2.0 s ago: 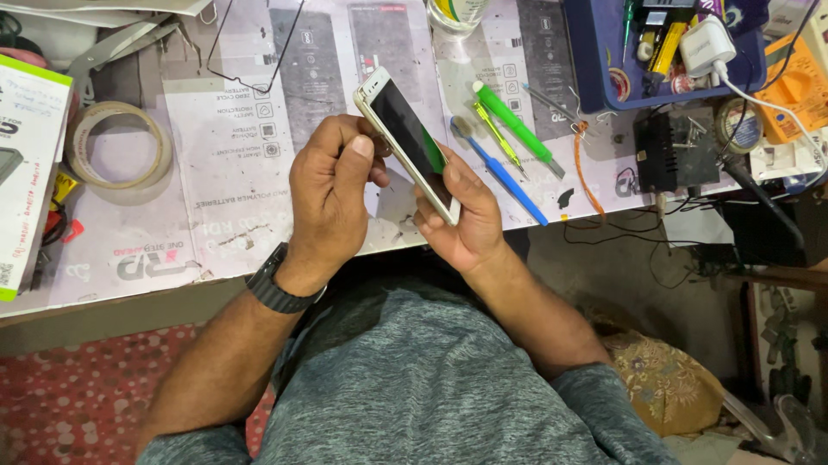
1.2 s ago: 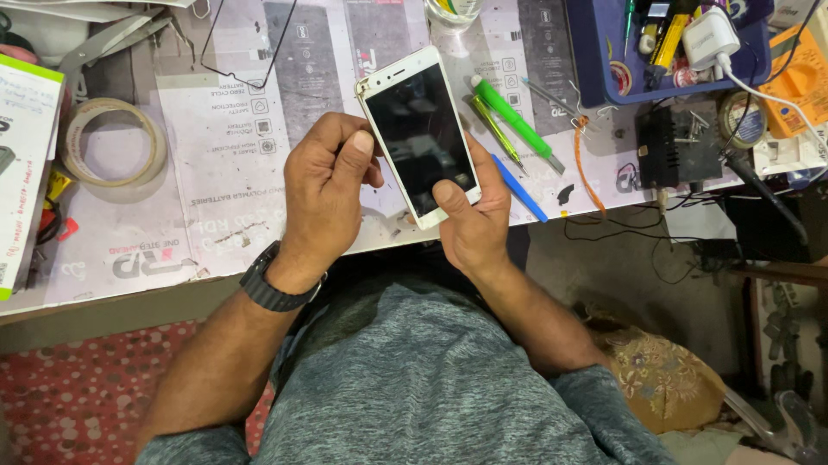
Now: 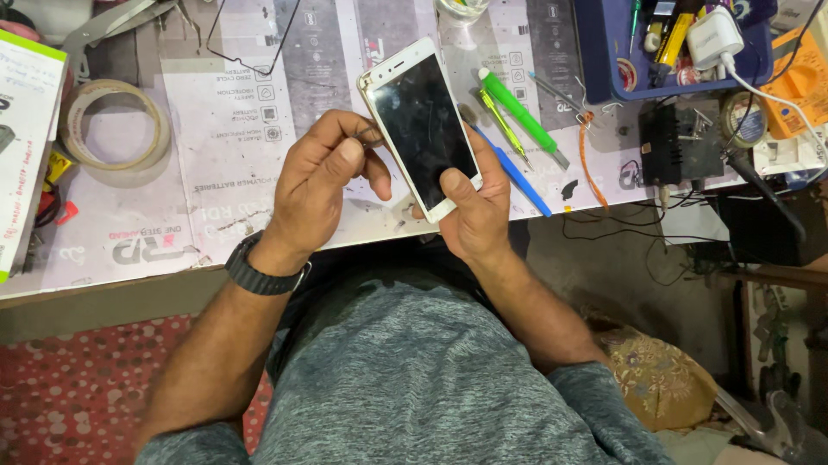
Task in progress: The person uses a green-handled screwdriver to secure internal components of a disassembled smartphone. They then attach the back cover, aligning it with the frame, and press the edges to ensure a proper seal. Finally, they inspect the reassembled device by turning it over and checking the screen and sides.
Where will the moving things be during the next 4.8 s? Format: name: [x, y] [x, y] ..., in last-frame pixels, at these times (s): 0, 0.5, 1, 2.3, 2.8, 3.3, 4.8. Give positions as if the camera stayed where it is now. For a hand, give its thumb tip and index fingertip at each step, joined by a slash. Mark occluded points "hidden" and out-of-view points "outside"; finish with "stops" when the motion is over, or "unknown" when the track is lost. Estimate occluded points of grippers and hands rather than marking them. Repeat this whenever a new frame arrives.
white and gold smartphone: [420, 129] [406, 144] [409, 144] [398, 140] [405, 143] [409, 126] [317, 131]
left hand: [352, 143]/[377, 137] [363, 160]/[391, 128] [389, 155]/[384, 132] [374, 148]/[388, 127] [388, 154]/[389, 141] [379, 144]/[388, 130] [205, 113]/[353, 71]
right hand: [451, 174]/[450, 121] [454, 178]/[425, 133] [457, 161]/[410, 152] [445, 166]/[411, 141] [452, 161]/[406, 148] [444, 167]/[420, 137] [380, 186]/[377, 179]

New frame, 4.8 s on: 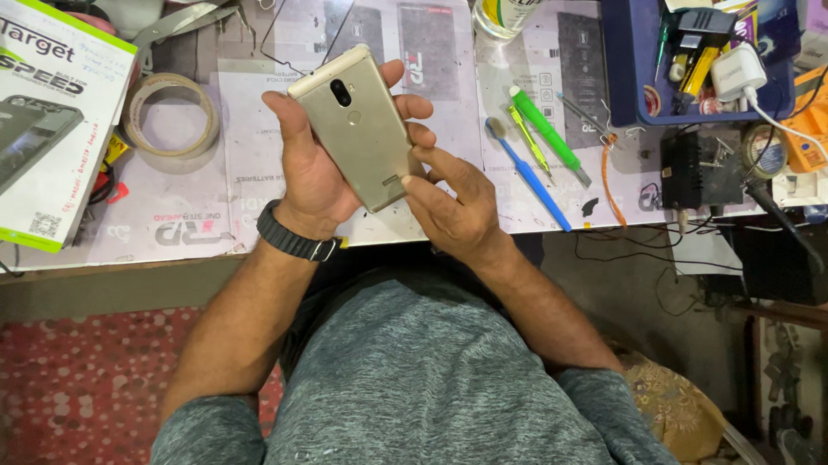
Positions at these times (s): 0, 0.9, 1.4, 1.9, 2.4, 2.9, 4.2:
white and gold smartphone: [358, 128] [380, 140] [370, 153] [370, 154] [366, 162] [367, 146] [373, 141]
left hand: [260, 102]/[397, 74] [360, 137]/[386, 112] [263, 134]/[393, 115] [315, 124]/[377, 130] [310, 120]/[357, 143] [333, 108]/[357, 95] [345, 98]/[369, 90]
right hand: [410, 185]/[410, 178] [415, 201]/[416, 169] [408, 218]/[403, 202] [401, 222]/[400, 196] [395, 228]/[391, 189] [396, 218]/[398, 196] [394, 220]/[397, 190]

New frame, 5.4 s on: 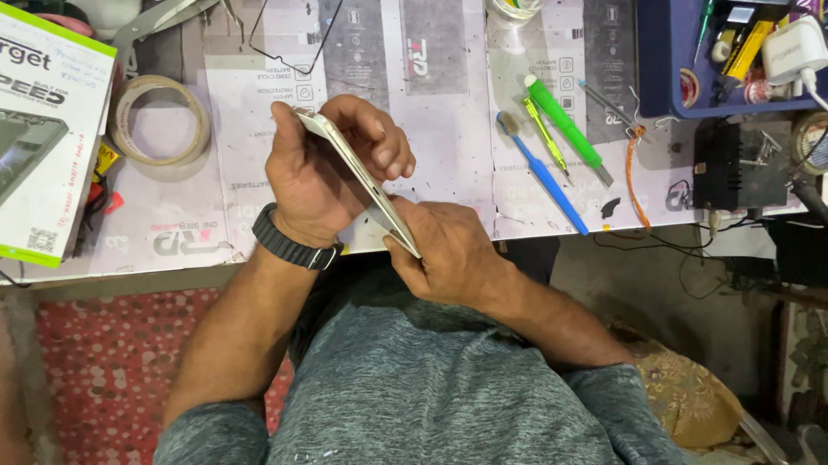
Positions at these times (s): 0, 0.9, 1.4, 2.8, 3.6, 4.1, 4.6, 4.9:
white and gold smartphone: [358, 181] [359, 175] [367, 183] [360, 182] [208, 212] [229, 201] [202, 184] [197, 184]
left hand: [264, 105]/[369, 147] [330, 140]/[367, 95] [348, 153]/[378, 105] [334, 147]/[377, 106] [187, 140]/[215, 135] [197, 127]/[231, 126] [132, 156]/[220, 132] [131, 160]/[211, 137]
right hand: [392, 237]/[391, 202] [386, 250]/[389, 192] [393, 188]/[387, 177] [376, 200]/[375, 185] [428, 258]/[423, 197] [386, 298]/[365, 226] [385, 267]/[385, 162] [384, 184]/[404, 81]

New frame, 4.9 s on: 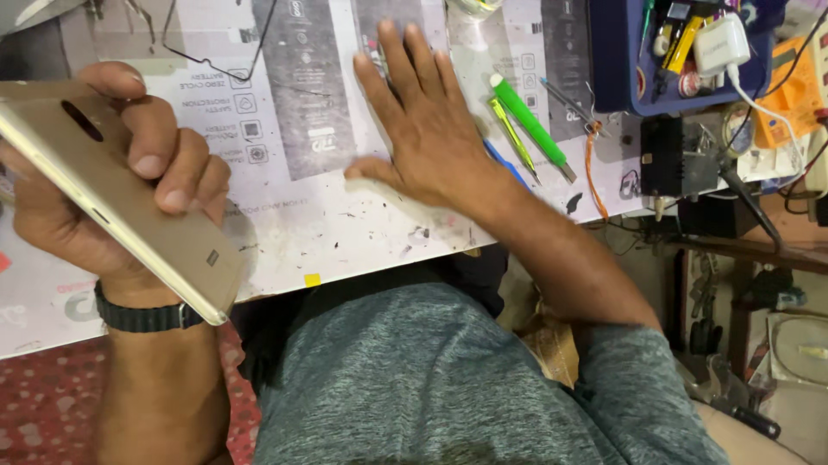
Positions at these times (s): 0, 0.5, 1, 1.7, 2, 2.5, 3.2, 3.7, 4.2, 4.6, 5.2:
white and gold smartphone: [119, 194] [157, 230] [159, 240] [213, 149] [205, 160] [211, 158] [218, 156] [216, 155] [139, 161] outside outside
left hand: [15, 169]/[130, 131] [111, 145]/[158, 134] [109, 174]/[159, 151] [129, 103]/[193, 56] [149, 139]/[196, 67] [157, 134]/[207, 69] [171, 130]/[217, 62] [154, 120]/[218, 64] [38, 121]/[142, 68] outside outside
right hand: [347, 175]/[362, 58] [346, 280]/[343, 163] [458, 214]/[454, 193] [298, 265]/[279, 204] [263, 267]/[233, 201] [258, 263]/[224, 184] [262, 270]/[224, 167] [257, 267]/[234, 192] [292, 292]/[276, 105] [285, 257]/[245, 138] [266, 262]/[214, 152]

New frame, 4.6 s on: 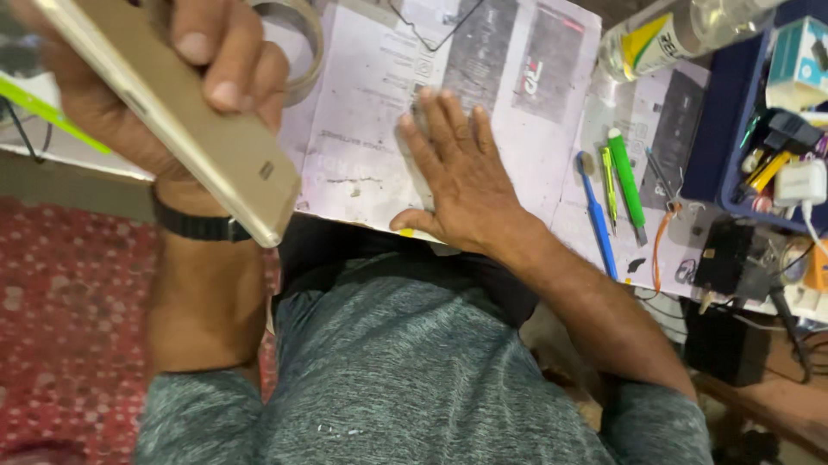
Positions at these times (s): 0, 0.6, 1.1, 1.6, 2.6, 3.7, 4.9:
white and gold smartphone: [175, 110] [114, 142] [358, 132] [361, 132] [357, 145] [498, 124] [521, 133]
blue toothbrush: [596, 216] [596, 216] [596, 216] [596, 216] [596, 216] [628, 210] [671, 200]
thin yellow-green screwdriver: [611, 187] [611, 187] [611, 187] [611, 187] [611, 187] [611, 187] [607, 167]
thin black-framed eyeglasses: [427, 23] [427, 23] outside outside [484, 37] [484, 37] hidden
left hand: [42, 36]/[167, 61] [10, 122]/[116, 31] [323, 76]/[351, 50] [338, 83]/[355, 57] [323, 118]/[335, 93] [479, 88]/[475, 44] [471, 38]/[482, 43]
right hand: [389, 228]/[405, 117] [373, 226]/[378, 117] outside [512, 20]/outside [424, 122]/[468, 35] [582, 223]/[603, 206] [604, 193]/[619, 177]

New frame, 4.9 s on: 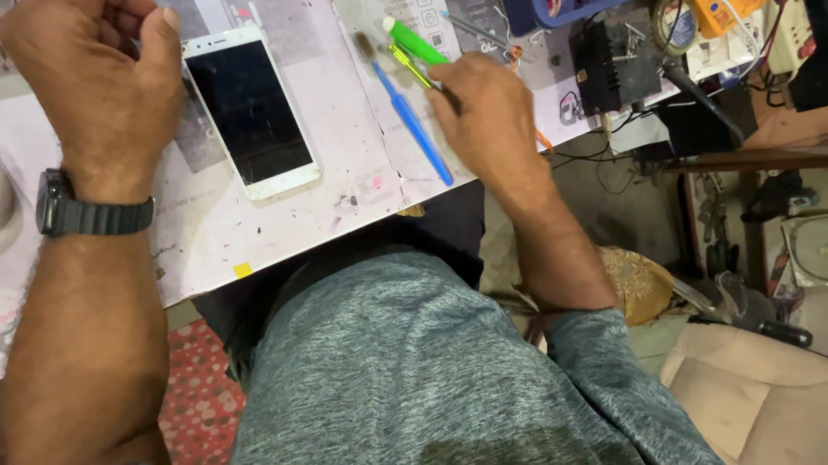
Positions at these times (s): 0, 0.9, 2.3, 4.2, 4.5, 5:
thin yellow-green screwdriver: [414, 68] [406, 104] [390, 125] hidden hidden hidden
green utility knife: [419, 45] [419, 45] [525, 51] outside outside hidden
clear spray bottle with yellow label: outside outside outside outside outside [122, 34]
left hand: [147, 40]/[158, 39] [164, 45]/[162, 56] [175, 45]/[172, 54] [172, 37]/[167, 44] [202, 31]/[191, 34] [381, 351]/[349, 356]
right hand: [432, 96]/[434, 71] [401, 150]/[397, 134] [524, 73]/[523, 9] outside unknown

